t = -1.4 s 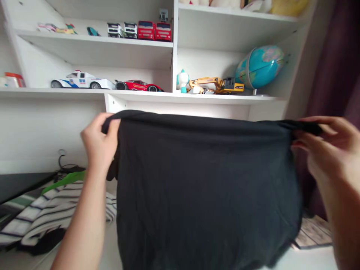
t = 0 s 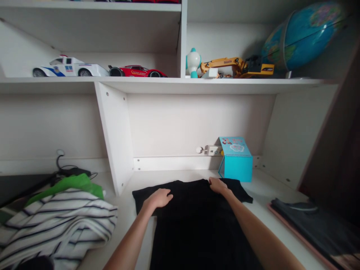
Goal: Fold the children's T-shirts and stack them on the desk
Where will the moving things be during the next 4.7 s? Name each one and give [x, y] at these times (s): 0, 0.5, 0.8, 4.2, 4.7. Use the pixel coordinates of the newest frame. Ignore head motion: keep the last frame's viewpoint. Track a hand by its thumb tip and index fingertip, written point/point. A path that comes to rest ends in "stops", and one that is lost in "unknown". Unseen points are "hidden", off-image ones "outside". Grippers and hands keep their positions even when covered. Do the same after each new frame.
black T-shirt with colorful print: [197, 229] [199, 229] [200, 233] [217, 245] [211, 233]
left hand: [174, 195]/[172, 191] [181, 192]/[177, 182] [181, 198]/[177, 186] [183, 200]/[182, 190] [184, 201]/[183, 190]
right hand: [208, 185]/[210, 183] [202, 187]/[203, 181] [212, 198]/[214, 187] outside [232, 189]/[235, 190]

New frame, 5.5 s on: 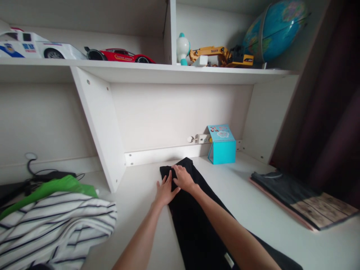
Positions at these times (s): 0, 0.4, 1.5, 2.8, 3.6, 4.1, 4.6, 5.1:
black T-shirt with colorful print: [200, 221] [209, 226] [196, 206] [196, 207] [213, 234] [215, 241] [226, 258] [205, 221]
left hand: [179, 188]/[172, 172] [180, 187]/[176, 174] [174, 186]/[171, 174] [176, 185]/[169, 177] [193, 205]/[193, 193] outside outside [179, 192]/[178, 191]
right hand: [179, 176]/[174, 167] [235, 227]/[226, 208] [193, 165]/[193, 165] [181, 174]/[183, 167] unknown

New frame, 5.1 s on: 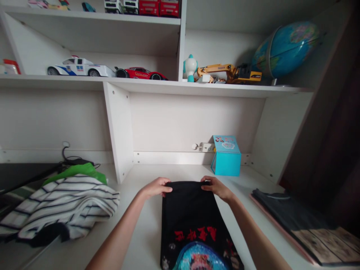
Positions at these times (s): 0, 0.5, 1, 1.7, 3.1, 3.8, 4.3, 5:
black T-shirt with colorful print: [192, 224] [192, 224] [195, 196] [196, 206] [243, 234] [289, 237] [319, 238] [319, 238]
left hand: [172, 191]/[172, 191] [170, 193]/[171, 189] [162, 192]/[169, 183] [176, 219]/[185, 220] [212, 222]/[208, 202] [298, 248]/[282, 220] [193, 217]/[200, 217] unknown
right hand: [201, 188]/[201, 185] [204, 191]/[204, 189] [223, 227]/[214, 216] [212, 223]/[206, 216] [258, 223]/[246, 206] unknown

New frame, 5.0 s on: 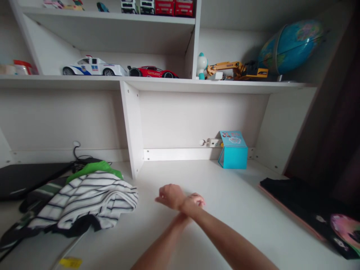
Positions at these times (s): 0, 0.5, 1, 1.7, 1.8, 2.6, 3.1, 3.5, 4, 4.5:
white T-shirt with black stripes: [90, 200] [101, 196] [232, 205] [225, 211] [233, 212] [280, 204] [229, 180] [211, 189] [205, 196] [195, 195]
right hand: [159, 198]/[164, 198] [157, 170]/[154, 173] [270, 185]/[273, 189] [264, 233]/[246, 203] [253, 208]/[242, 183] unknown

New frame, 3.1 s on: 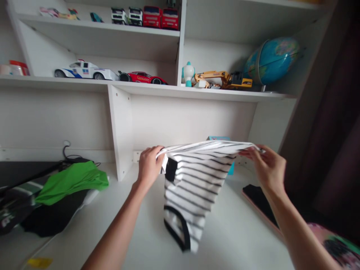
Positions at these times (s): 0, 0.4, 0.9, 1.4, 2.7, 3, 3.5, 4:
white T-shirt with black stripes: [197, 184] [188, 192] [187, 199] [177, 197] [181, 202] [184, 204] [183, 207] [184, 226]
left hand: [163, 155]/[165, 153] [157, 205]/[162, 201] [169, 184]/[169, 176] [140, 172]/[137, 166] [151, 235]/[150, 218] [149, 236]/[150, 237] [136, 216]/[138, 217] [138, 244]/[144, 239]
right hand: [248, 148]/[247, 147] [242, 222]/[238, 221] [204, 195]/[204, 187] [200, 196]/[200, 188] [217, 201]/[216, 198] [240, 244]/[236, 235] [243, 224]/[243, 225] [257, 233]/[252, 236]

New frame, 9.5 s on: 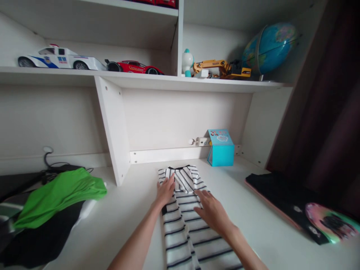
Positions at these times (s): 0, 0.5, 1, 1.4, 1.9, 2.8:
white T-shirt with black stripes: [188, 221] [193, 220] [189, 210] [189, 203] [188, 200] [188, 199]
left hand: [174, 183]/[175, 175] [179, 174]/[176, 172] [175, 171]/[175, 169] [175, 174]/[176, 170] [181, 175]/[182, 168] [190, 183]/[185, 174]

